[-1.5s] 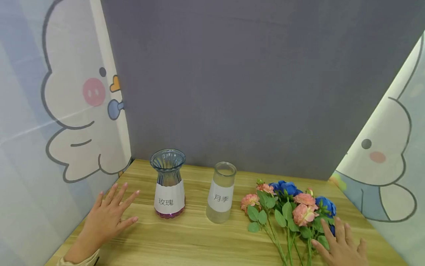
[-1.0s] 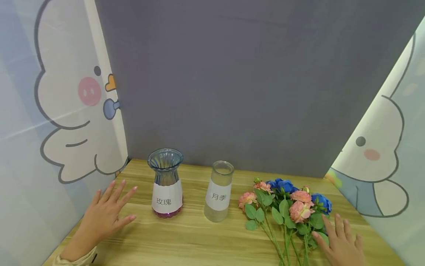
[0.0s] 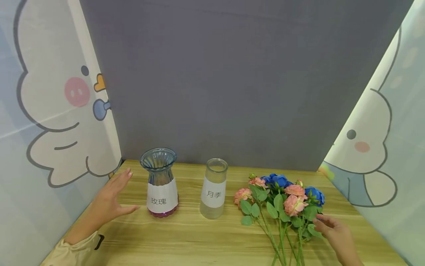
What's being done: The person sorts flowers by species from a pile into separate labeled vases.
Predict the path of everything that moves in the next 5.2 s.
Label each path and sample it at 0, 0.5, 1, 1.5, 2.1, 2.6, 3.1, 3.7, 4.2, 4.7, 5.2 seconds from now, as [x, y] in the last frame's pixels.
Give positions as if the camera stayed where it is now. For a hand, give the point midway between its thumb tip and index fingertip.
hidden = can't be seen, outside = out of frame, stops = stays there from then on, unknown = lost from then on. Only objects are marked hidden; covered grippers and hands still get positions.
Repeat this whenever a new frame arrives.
pink rose sprig: [299, 216] [299, 216] [299, 216] [298, 216] [299, 215] [299, 208] [296, 205] [305, 202] [312, 200] [319, 190] [321, 177]
left hand: [130, 193] [135, 181] [141, 179] [157, 180] [201, 182] [211, 178] stops
right hand: [318, 221] [311, 237] [304, 245] [303, 247] [303, 243] [303, 238] [297, 234] [298, 223] [301, 213] [308, 204] [307, 186]

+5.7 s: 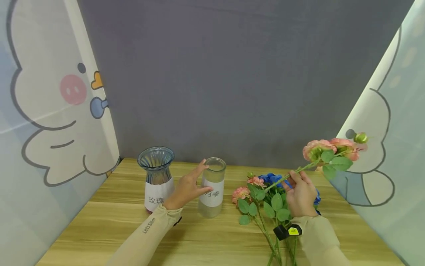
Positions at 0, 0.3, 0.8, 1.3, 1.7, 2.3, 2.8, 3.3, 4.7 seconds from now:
pink rose sprig: [319, 162] [332, 153] [321, 146] [297, 140] [277, 130] [250, 119] [237, 114] [231, 113] [219, 140]
right hand: [302, 171] [312, 161] [299, 154] [276, 150] [258, 141] [233, 133] [225, 135] [222, 136] [221, 157]

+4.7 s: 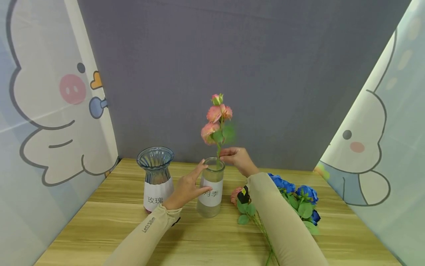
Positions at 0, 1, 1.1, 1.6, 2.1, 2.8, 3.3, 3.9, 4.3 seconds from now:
pink rose sprig: [218, 140] [214, 154] stops
pink rose sprig: [248, 209] [248, 209] [248, 209] [248, 209] [248, 209] [247, 208] [245, 201] [266, 176] [292, 166]
right hand: [220, 157] [254, 188] [257, 190] [263, 211] [263, 232] [263, 240] [258, 230] [258, 204] [264, 188]

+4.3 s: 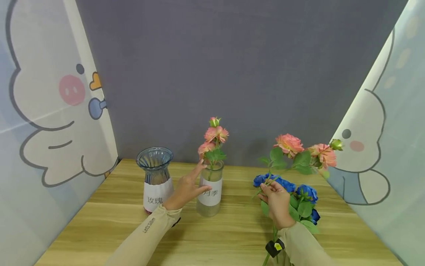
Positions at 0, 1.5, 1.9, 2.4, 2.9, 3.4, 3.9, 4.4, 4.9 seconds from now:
pink rose sprig: [290, 165] [296, 136] [281, 132] [265, 125] [272, 119] [258, 122] [256, 123] [249, 129] [251, 136]
right hand: [263, 187] [262, 139] [248, 140] [236, 143] [242, 138] [234, 144] [231, 146] [227, 151] [224, 156]

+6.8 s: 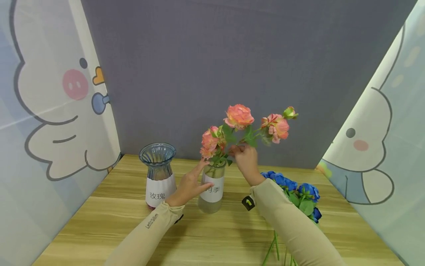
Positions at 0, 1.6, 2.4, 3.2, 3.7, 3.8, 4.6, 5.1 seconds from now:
pink rose sprig: [244, 136] [232, 146] [243, 142] [232, 149] [231, 154] stops
right hand: [231, 151] [228, 151] [238, 150] [228, 161] [228, 160] [229, 158] [230, 154] [230, 161]

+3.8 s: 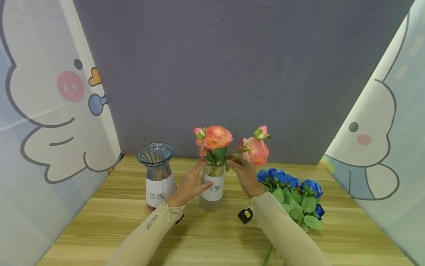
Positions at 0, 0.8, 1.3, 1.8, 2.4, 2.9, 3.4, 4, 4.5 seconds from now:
left hand: [210, 174] [210, 174] [208, 174] [190, 180] [147, 171] [131, 170] [137, 172] [140, 171] [141, 171]
right hand: [228, 157] [229, 153] [230, 159] [249, 172] [285, 189] [290, 208] [284, 223] [279, 232] [273, 232]

